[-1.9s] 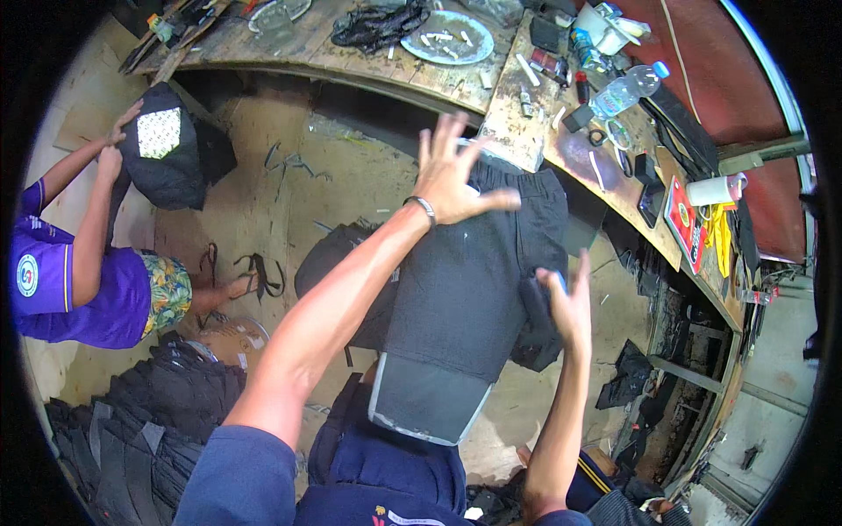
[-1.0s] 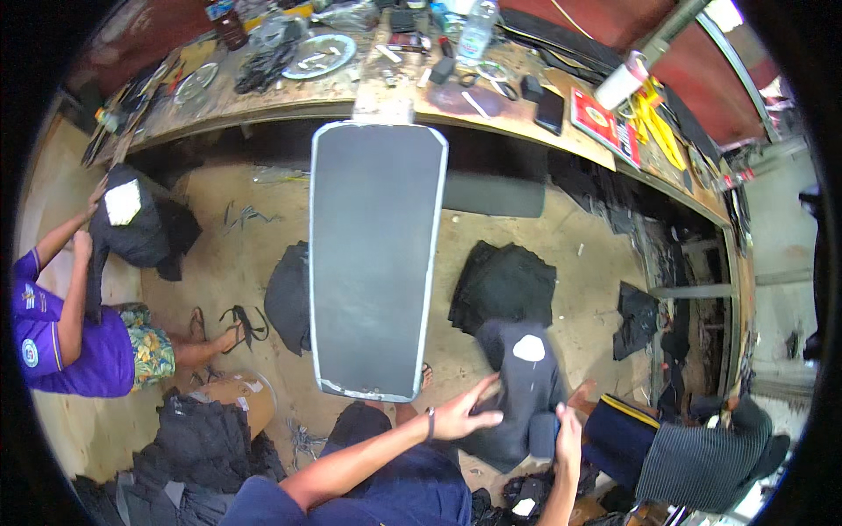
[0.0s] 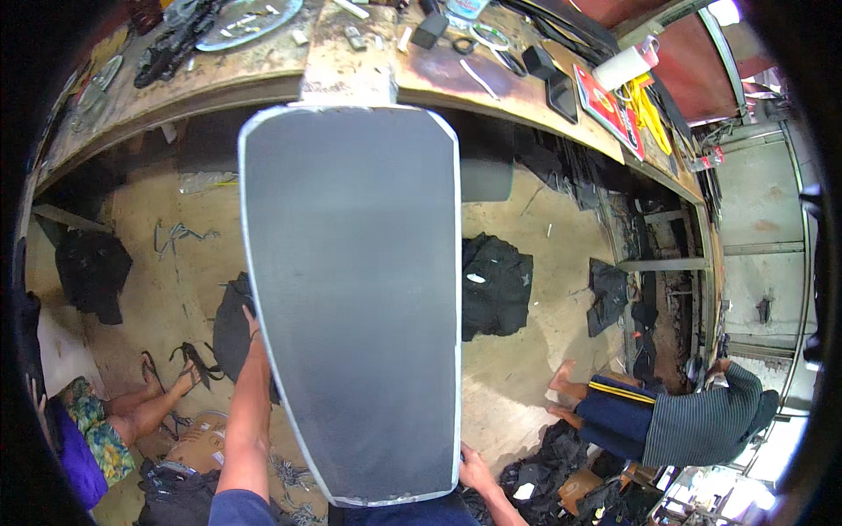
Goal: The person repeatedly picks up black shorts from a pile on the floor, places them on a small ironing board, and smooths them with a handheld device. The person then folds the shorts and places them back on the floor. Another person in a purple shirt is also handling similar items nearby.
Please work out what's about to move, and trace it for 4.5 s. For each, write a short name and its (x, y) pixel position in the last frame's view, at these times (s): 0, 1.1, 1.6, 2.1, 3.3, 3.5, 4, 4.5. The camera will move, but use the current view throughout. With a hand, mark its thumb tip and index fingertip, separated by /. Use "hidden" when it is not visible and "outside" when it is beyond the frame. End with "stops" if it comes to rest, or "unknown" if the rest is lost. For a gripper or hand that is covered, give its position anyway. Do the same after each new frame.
blue and black handheld smoothing block: hidden (411, 504) (492, 448) (493, 364) (359, 381) (334, 272) (363, 396) (338, 261)
black shorts: (237, 329) (297, 460) outside (302, 376) (346, 290) (314, 279) (324, 262) (308, 286)
left hand: (282, 325)/(278, 307) (375, 490)/(370, 461) (362, 436)/(314, 443) (439, 318)/(426, 244) (402, 224)/(376, 177) (397, 209)/(378, 157) (403, 206)/(394, 120) (406, 202)/(391, 120)
right hand: (451, 453)/(448, 440) (404, 502)/(404, 473) (459, 430)/(468, 408) (447, 332)/(472, 333) (346, 395)/(364, 351) (317, 315)/(336, 267) (342, 386)/(354, 349) (320, 311)/(346, 273)

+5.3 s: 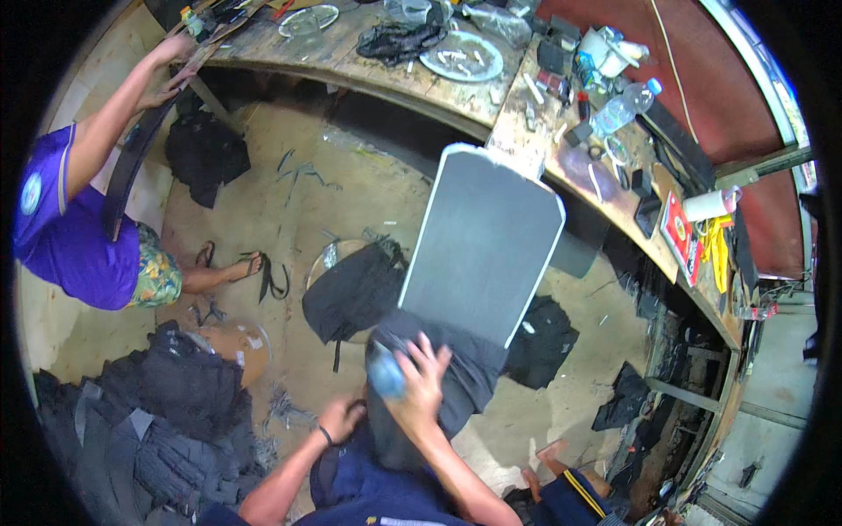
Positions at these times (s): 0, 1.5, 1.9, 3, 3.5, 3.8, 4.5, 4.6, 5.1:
blue and black handheld smoothing block: (387, 373) (487, 337) (458, 351) (504, 280) (495, 372) (468, 424) (422, 331) (456, 295) (446, 301)
black shorts: (434, 381) (491, 255) (484, 252) (484, 244) (465, 311) (400, 361) (449, 265) (444, 261) (433, 258)
left hand: (361, 392)/(363, 373) (531, 228)/(513, 154) (538, 220)/(536, 156) (532, 179)/(531, 158) (398, 330)/(390, 308) (348, 340)/(354, 321) (513, 292)/(553, 237) (515, 290)/(559, 231) (518, 287)/(557, 226)
right hand: (382, 373)/(396, 342) (478, 314)/(497, 294) (445, 337)/(465, 317) (495, 287)/(517, 258) (487, 346)/(507, 359) (458, 408)/(500, 389) (418, 325)/(453, 302) (430, 301)/(463, 280) (413, 335)/(442, 304)

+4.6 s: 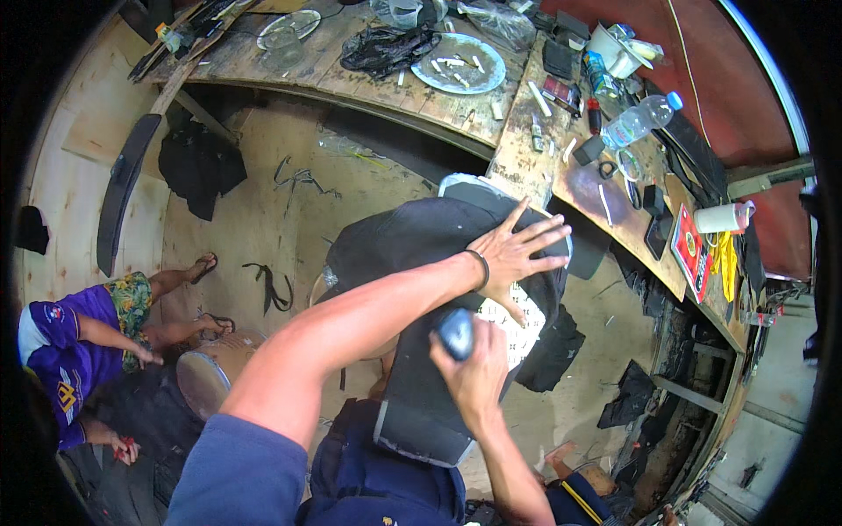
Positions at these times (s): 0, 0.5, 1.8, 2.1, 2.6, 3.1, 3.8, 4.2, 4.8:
blue and black handheld smoothing block: (457, 334) (447, 340) (540, 305) (454, 409) (479, 382) (551, 254) (568, 259) (450, 306) (451, 397)
black shorts: (445, 296) (433, 291) (451, 310) (428, 410) (436, 390) (482, 294) (477, 305) (483, 291) (482, 301)
left hand: (518, 324)/(566, 263) (521, 320)/(564, 257) (454, 272)/(422, 228) (384, 394)/(393, 376) (432, 351)/(396, 314) (491, 272)/(480, 235) (491, 264)/(483, 212) (510, 262)/(509, 173) (512, 265)/(508, 175)
right hand: (431, 340)/(464, 319) (414, 374)/(443, 344) (517, 320)/(550, 304) (426, 403)/(463, 385) (447, 383)/(495, 365) (524, 248)/(564, 242) (542, 261)/(573, 258) (430, 339)/(450, 305) (442, 397)/(452, 357)

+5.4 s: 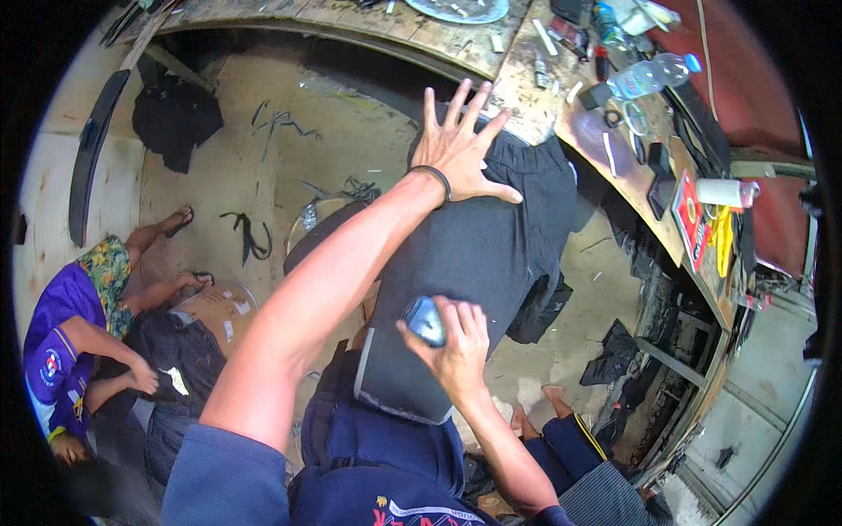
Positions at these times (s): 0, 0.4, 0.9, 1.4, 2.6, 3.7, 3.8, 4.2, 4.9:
blue and black handheld smoothing block: (426, 321) (529, 282) (451, 481) (511, 406) hidden (483, 406) (493, 383) (511, 341) (441, 272)
black shorts: (474, 250) (461, 229) (426, 451) (532, 360) (542, 306) stops
black shorts: (320, 234) (320, 234) (320, 234) (320, 234) (337, 336) (409, 302) (414, 293) (443, 234) (450, 237)
left hand: (516, 200)/(512, 107) (414, 232)/(405, 206) (377, 471)/(370, 445) (453, 370)/(438, 348) (351, 399)/(354, 389) (467, 358)/(483, 316) (484, 334)/(502, 282) (509, 276)/(494, 241) (506, 220)/(505, 175)
right hand: (409, 322)/(443, 294) (549, 260)/(526, 258) (460, 456)/(450, 458) (524, 394)/(535, 398) (384, 433)/(386, 410) (465, 366)/(488, 361) (478, 345)/(492, 351) (489, 312)/(507, 315) (420, 282)/(449, 254)

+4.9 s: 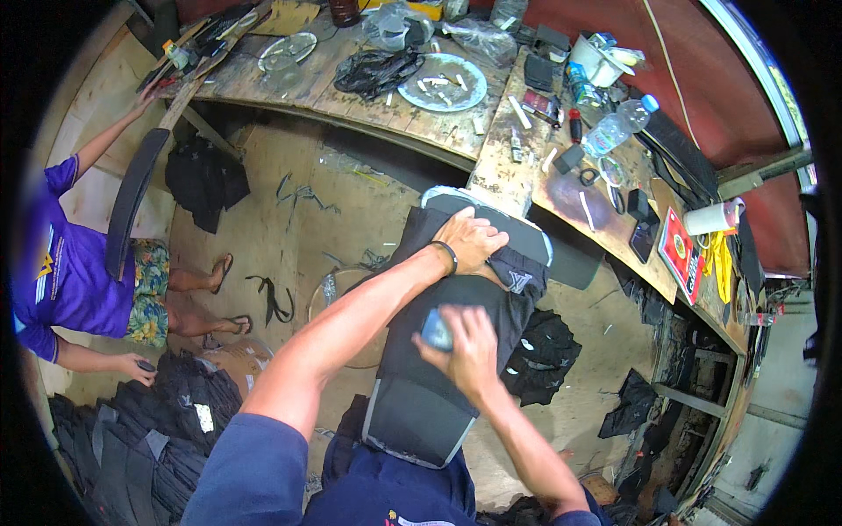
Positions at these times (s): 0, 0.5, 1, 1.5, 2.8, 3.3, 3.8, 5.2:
blue and black handheld smoothing block: (438, 330) (448, 326) (468, 375) (404, 417) (487, 337) (452, 346) (416, 363) (458, 467)
black shorts: (454, 302) (450, 300) (453, 311) (411, 431) (475, 287) (471, 286) (468, 285) (417, 427)
left hand: (497, 283)/(494, 244) (497, 280)/(489, 246) (504, 281)/(501, 233) (366, 405)/(372, 394) (518, 260)/(511, 181) (523, 258)/(528, 185) (525, 264)/(552, 195) (354, 413)/(350, 410)
right hand: (421, 339)/(444, 314) (427, 348)/(448, 320) (458, 355)/(484, 340) (380, 400)/(418, 374) (472, 336)/(494, 319) (438, 345)/(455, 327) (404, 355)/(418, 332) (433, 456)/(471, 431)

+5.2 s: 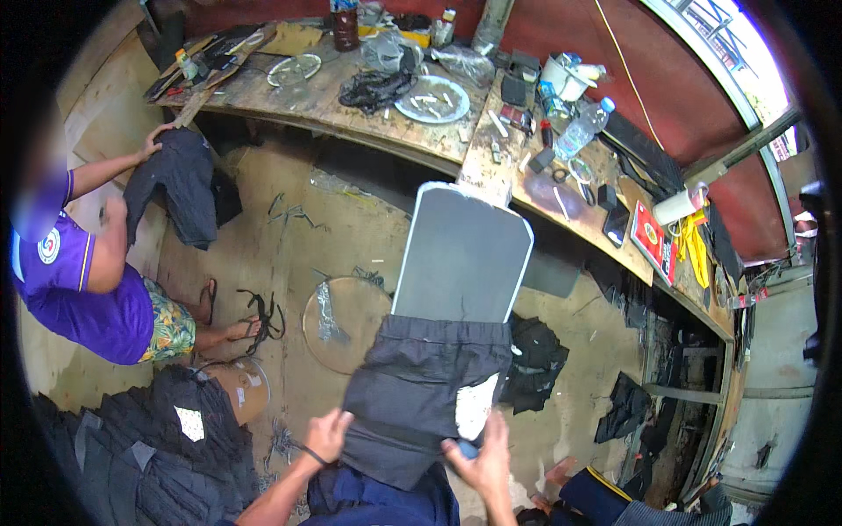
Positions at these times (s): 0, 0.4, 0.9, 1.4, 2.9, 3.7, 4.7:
blue and black handheld smoothing block: (463, 451) (442, 462) (545, 295) (414, 344) (473, 326) (509, 216) (431, 341)
black shorts: (424, 394) (382, 400) (433, 286) (427, 287) (442, 336) (448, 281) (464, 281)
left hand: (355, 401)/(349, 402) (308, 393)/(304, 381) (493, 296)/(505, 245) (503, 299)/(525, 244) (411, 330)/(395, 304) (436, 223)/(419, 206) (478, 263)/(466, 196)
right hand: (437, 441)/(472, 415) (425, 459)/(463, 414) (509, 291)/(522, 298) (399, 351)/(422, 332) (449, 338)/(477, 313) (491, 220)/(529, 210) (423, 342)/(438, 310)

